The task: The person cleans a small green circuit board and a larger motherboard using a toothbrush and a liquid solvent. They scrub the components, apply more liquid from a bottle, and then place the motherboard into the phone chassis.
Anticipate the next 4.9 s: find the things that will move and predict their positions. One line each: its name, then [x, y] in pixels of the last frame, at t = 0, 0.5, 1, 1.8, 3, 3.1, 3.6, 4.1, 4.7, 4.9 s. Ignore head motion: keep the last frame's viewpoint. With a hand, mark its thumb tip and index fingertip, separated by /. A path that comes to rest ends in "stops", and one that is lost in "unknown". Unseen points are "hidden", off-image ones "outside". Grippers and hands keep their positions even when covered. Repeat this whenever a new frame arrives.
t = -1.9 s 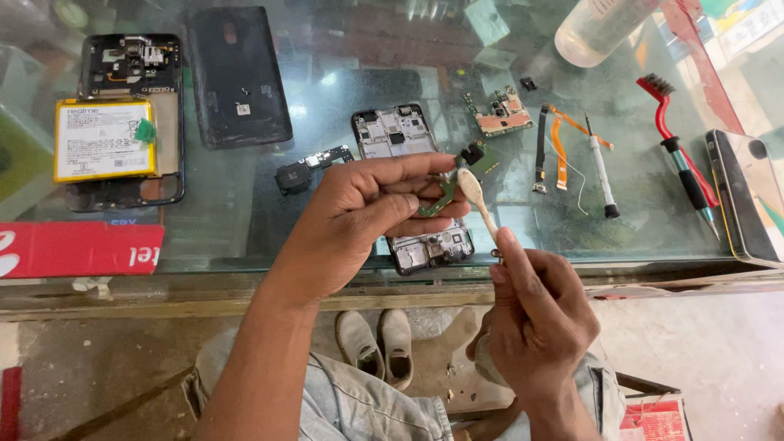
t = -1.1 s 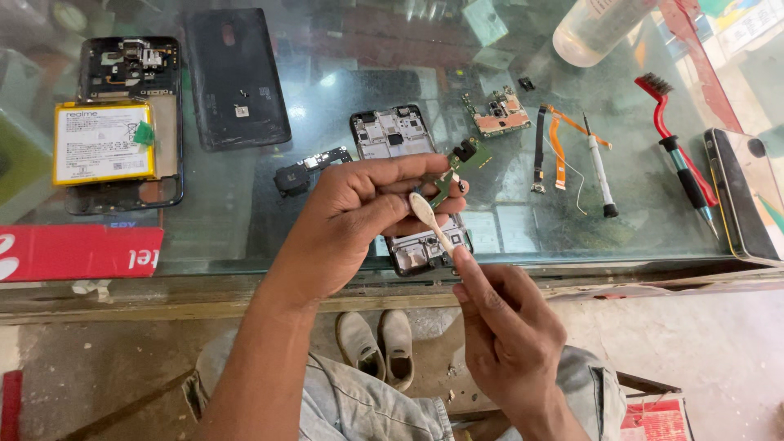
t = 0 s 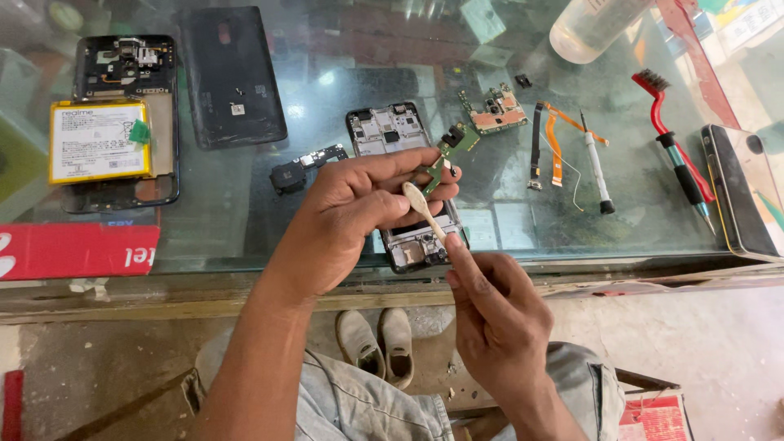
small green circuit board: [443, 160] [442, 160] [443, 162] [433, 146] [431, 180] [431, 178] [428, 176] [434, 179] stops
cream toothbrush with blue bristles: [440, 234] [440, 223] [457, 224] [508, 243] [488, 228] [464, 230] [469, 228] [458, 238] [448, 231] [427, 222]
left hand: [400, 201]/[440, 151] [401, 199]/[436, 151] [418, 198]/[437, 148] [414, 189]/[424, 141] [421, 203]/[431, 162] [421, 200]/[431, 159] [417, 194]/[422, 157] [415, 191]/[419, 157] [418, 193]/[424, 152] [413, 189]/[403, 138]
right hand: [452, 275]/[453, 239] [453, 264]/[456, 229] [466, 263]/[471, 227] [510, 279]/[528, 250] [491, 266]/[504, 233] [469, 269]/[483, 236] [477, 270]/[487, 238] [467, 277]/[479, 243] [458, 270]/[465, 237] [438, 264]/[442, 228]

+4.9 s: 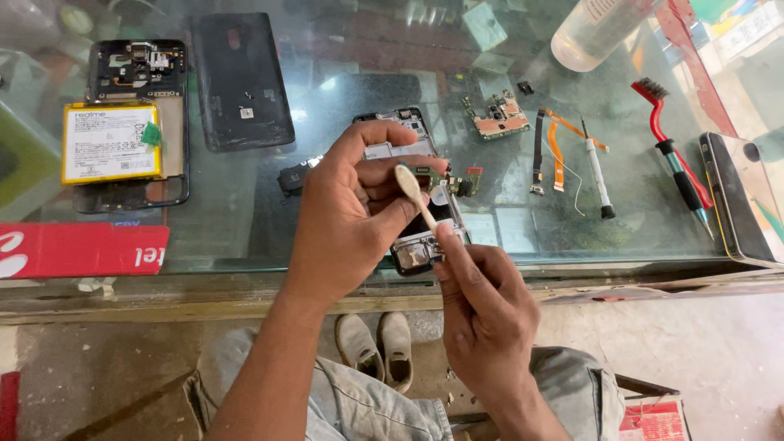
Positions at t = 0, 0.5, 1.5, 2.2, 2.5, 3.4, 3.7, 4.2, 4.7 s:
small green circuit board: [442, 180] [441, 175] [438, 163] [440, 151] [438, 158] [438, 157] [438, 160] [444, 175] [439, 185]
cream toothbrush with blue bristles: [432, 225] [454, 215] [459, 235] [433, 218] [450, 219] [489, 209] [482, 213] [574, 161] [558, 163]
left hand: [420, 192]/[411, 143] [416, 185]/[387, 136] [400, 170]/[420, 139] [405, 189]/[420, 137] [413, 182]/[422, 142] [410, 182]/[418, 142] [410, 184]/[421, 147] [413, 194]/[426, 160] [421, 199]/[411, 150]
right hand: [443, 267]/[447, 231] [465, 254]/[470, 218] [463, 274]/[476, 242] [443, 255]/[448, 218] [460, 258]/[467, 222] [488, 252]/[503, 220] [487, 250]/[501, 219] [505, 180]/[536, 200] [472, 190]/[516, 209]

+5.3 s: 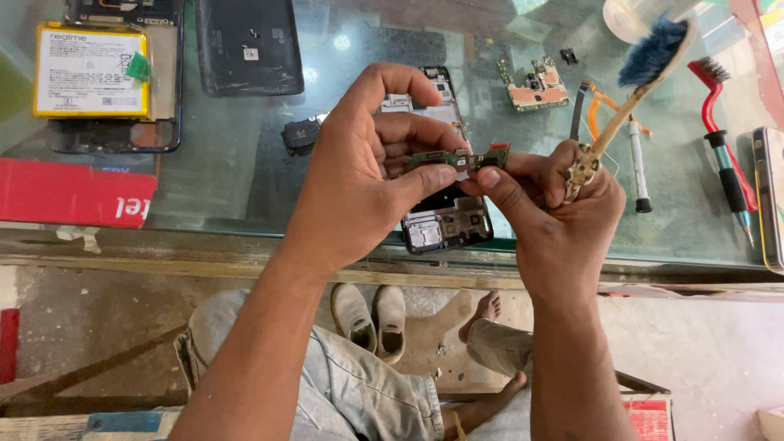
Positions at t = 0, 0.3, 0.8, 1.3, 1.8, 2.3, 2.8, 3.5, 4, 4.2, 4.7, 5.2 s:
small green circuit board: [459, 159] [459, 157] [461, 156] [466, 155] [464, 156] [466, 157] [469, 155] [465, 138] [471, 142] [470, 143] [474, 147] [466, 143]
cream toothbrush with blue bristles: [598, 146] [597, 144] [596, 145] [602, 146] [598, 145] [600, 146] [605, 148] [542, 221] [477, 209] [473, 206] [475, 194] [511, 202]
left hand: [451, 170]/[434, 100] [457, 168]/[433, 88] [454, 164]/[429, 90] [459, 163]/[433, 81] [456, 163]/[431, 90] [457, 163]/[432, 96] [454, 165]/[436, 98] [437, 138]/[453, 110] [432, 134]/[451, 113] [433, 138]/[449, 117] [429, 132]/[444, 112] [429, 134]/[443, 119]
right hand: [490, 170]/[547, 199] [491, 170]/[548, 199] [489, 169]/[544, 202] [495, 166]/[550, 200] [492, 169]/[548, 203] [497, 169]/[550, 201] [501, 167]/[553, 201] [557, 243]/[575, 208] [477, 250]/[489, 217] [472, 245]/[488, 212] [475, 237]/[489, 202] [506, 247]/[529, 211]

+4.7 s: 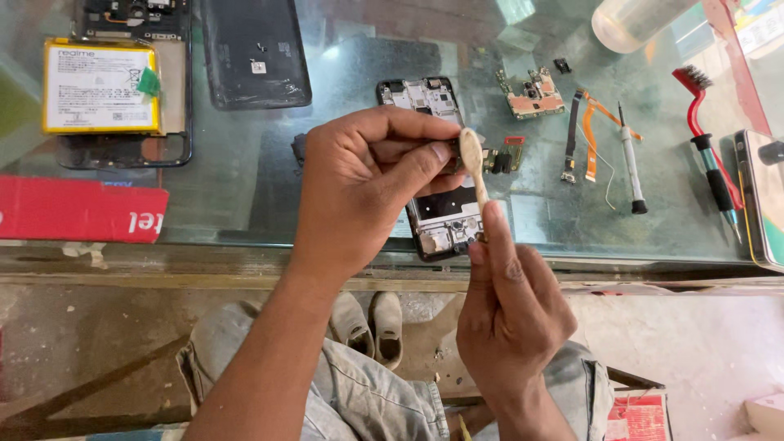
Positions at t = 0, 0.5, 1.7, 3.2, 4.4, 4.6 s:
cream toothbrush with blue bristles: [483, 201] [517, 208] [504, 217] [512, 222] [566, 168] [567, 212]
left hand: [441, 142]/[455, 123] [440, 144]/[453, 129] [438, 150]/[445, 138] [435, 147]/[441, 135] [470, 169]/[473, 137] [466, 162]/[467, 139]
right hand: [482, 242]/[497, 208] [512, 251]/[535, 216] [500, 252]/[525, 211] [508, 253]/[530, 220] [547, 205]/[580, 157] [562, 248]/[583, 206]

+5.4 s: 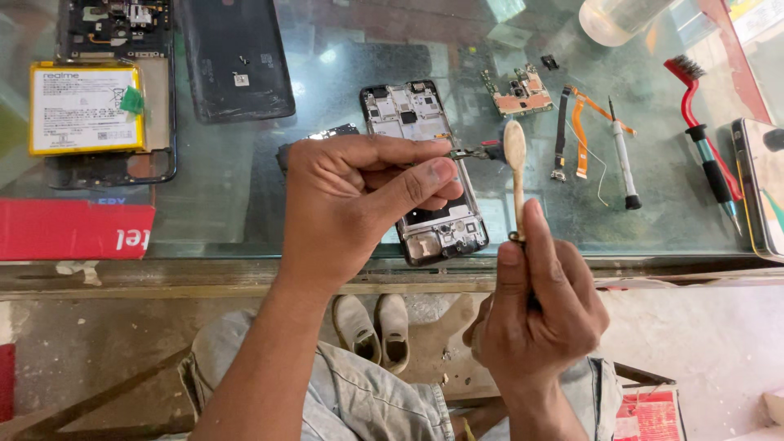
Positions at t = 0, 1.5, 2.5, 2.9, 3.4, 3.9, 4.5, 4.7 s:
small green circuit board: [463, 152] [458, 149] [448, 150] [446, 152] [448, 148] [440, 153] [449, 158] [447, 156]
cream toothbrush with blue bristles: [519, 208] [465, 251] [499, 209] [505, 201] [482, 202] [472, 211] [484, 206] [477, 205]
left hand: [440, 166]/[442, 144] [438, 161]/[439, 142] [394, 140]/[433, 144] [393, 145]/[432, 144] [394, 142]/[427, 141] [394, 144]/[428, 144] stops
right hand: [505, 242]/[532, 210] [478, 284]/[495, 247] [492, 250]/[515, 208] [499, 243]/[521, 200] [483, 249]/[504, 205] [473, 254]/[495, 208] [482, 252]/[502, 206] [481, 254]/[499, 206]

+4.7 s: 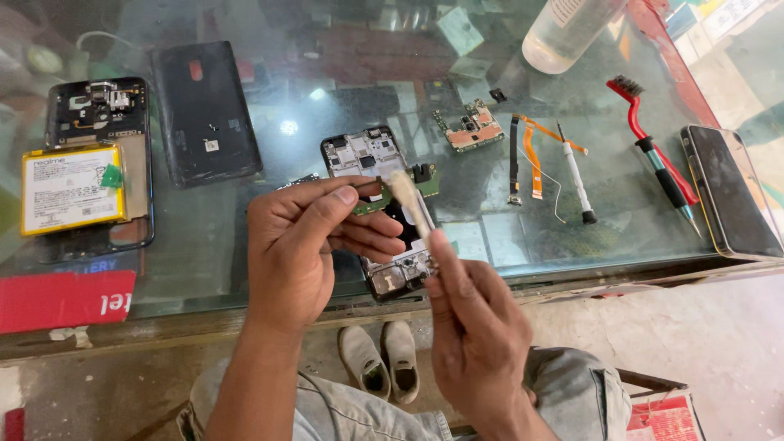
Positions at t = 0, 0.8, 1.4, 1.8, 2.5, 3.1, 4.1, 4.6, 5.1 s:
cream toothbrush with blue bristles: [424, 233] [429, 230] [438, 221] [440, 223] [409, 238] [406, 241] [413, 238] [434, 229] [413, 244]
right hand: [434, 277]/[441, 233] [441, 276]/[446, 229] [447, 271]/[456, 224] [448, 269]/[459, 225] [425, 285]/[427, 239] [423, 285]/[424, 241] [431, 282]/[436, 238] [444, 276]/[449, 233] [428, 287]/[432, 242]

